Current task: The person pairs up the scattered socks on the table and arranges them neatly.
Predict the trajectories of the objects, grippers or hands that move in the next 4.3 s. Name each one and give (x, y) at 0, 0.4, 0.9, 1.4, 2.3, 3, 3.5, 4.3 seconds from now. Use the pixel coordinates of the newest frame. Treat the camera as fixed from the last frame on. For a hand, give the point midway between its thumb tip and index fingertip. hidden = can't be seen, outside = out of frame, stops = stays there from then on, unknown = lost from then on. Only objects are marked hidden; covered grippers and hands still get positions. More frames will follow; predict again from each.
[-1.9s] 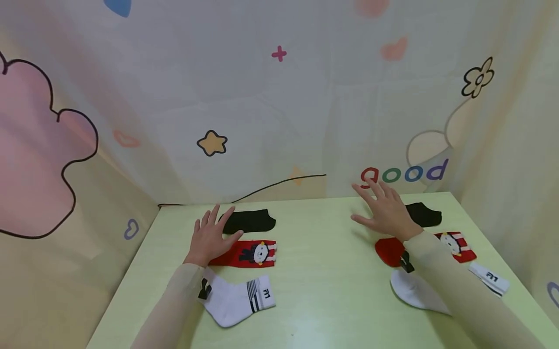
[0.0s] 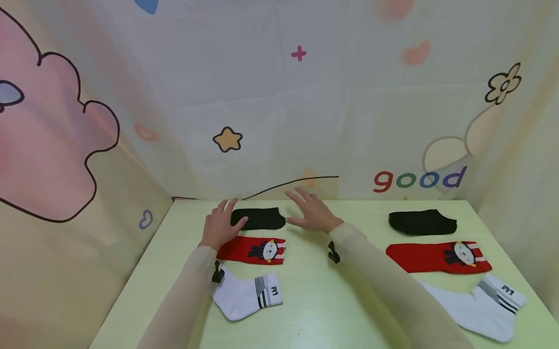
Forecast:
right hand: (289, 204) (281, 205) (274, 206) (272, 210) (274, 217) (274, 216) (274, 212) (277, 205)

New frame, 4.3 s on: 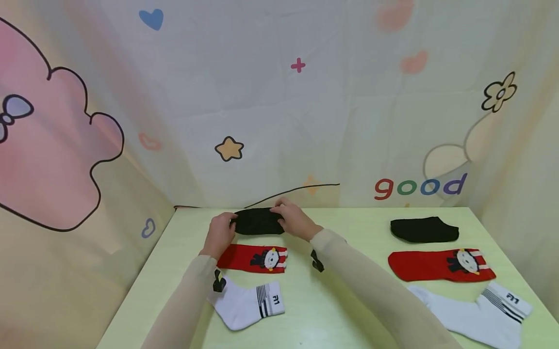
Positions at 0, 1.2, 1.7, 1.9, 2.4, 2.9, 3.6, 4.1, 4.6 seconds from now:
black ankle sock: (259, 221) (268, 221) (270, 222) (272, 223) (280, 226) (287, 231) (303, 236) (312, 243) (320, 249)
left hand: (243, 217) (249, 217) (251, 219) (253, 219) (260, 222) (265, 225) (279, 233) (288, 238) (295, 243)
right hand: (278, 213) (290, 216) (293, 217) (296, 218) (303, 221) (310, 226) (326, 232) (335, 238) (342, 244)

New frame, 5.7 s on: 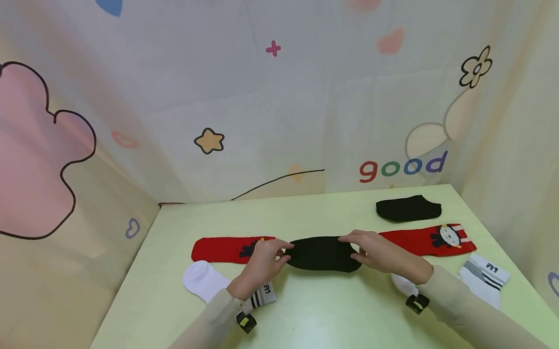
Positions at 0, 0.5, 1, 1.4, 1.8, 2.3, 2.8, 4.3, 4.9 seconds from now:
black ankle sock: (322, 253) (326, 262) (329, 270) (332, 275) (333, 277) (333, 280) (334, 281) (335, 281) (338, 282)
left hand: (294, 247) (297, 255) (301, 261) (304, 265) (305, 268) (306, 270) (306, 272) (306, 273) (310, 269)
right hand: (345, 244) (347, 253) (349, 260) (352, 265) (351, 267) (352, 270) (354, 272) (356, 273) (358, 266)

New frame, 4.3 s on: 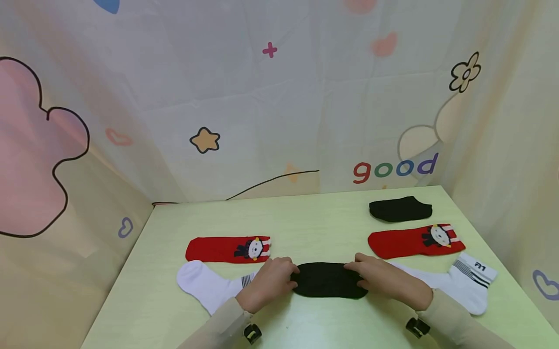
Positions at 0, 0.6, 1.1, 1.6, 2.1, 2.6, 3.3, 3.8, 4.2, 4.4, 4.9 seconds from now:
black ankle sock: (328, 280) (340, 281) stops
left hand: (300, 272) (304, 268) (311, 256) (324, 237) (332, 226) (341, 216) (351, 206) (356, 202) (362, 200) (363, 199) (369, 202)
right hand: (349, 272) (351, 265) (356, 248) (364, 230) (373, 215) (376, 207) (380, 194) (386, 189) (390, 188) (393, 189) (398, 192)

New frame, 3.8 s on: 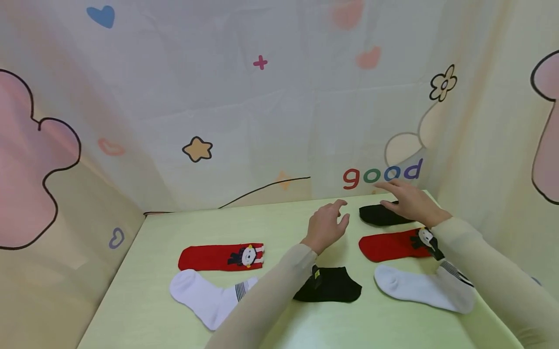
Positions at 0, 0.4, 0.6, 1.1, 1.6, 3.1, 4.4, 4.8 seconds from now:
left hand: (346, 207) (352, 205) (353, 204) (359, 207) (363, 207) (366, 216) (361, 218) (362, 217)
right hand: (375, 194) (379, 193) (381, 193) (387, 196) (389, 200) (390, 206) stops

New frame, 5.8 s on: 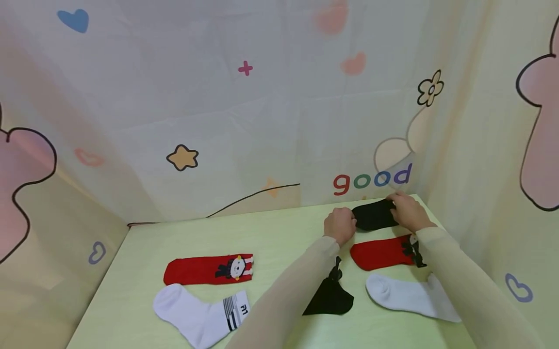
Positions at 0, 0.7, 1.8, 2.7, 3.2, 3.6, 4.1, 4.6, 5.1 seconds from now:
black ankle sock: (376, 215) (376, 209) (374, 208) (371, 212) (369, 214) (368, 218) (364, 223) (357, 228) (348, 233)
left hand: (353, 218) (350, 212) (346, 216) (347, 220) (341, 219) (340, 222) (336, 225) (327, 231) (316, 237)
right hand: (384, 203) (384, 198) (386, 199) (381, 204) (379, 207) (377, 211) (374, 216) (370, 220) (362, 226)

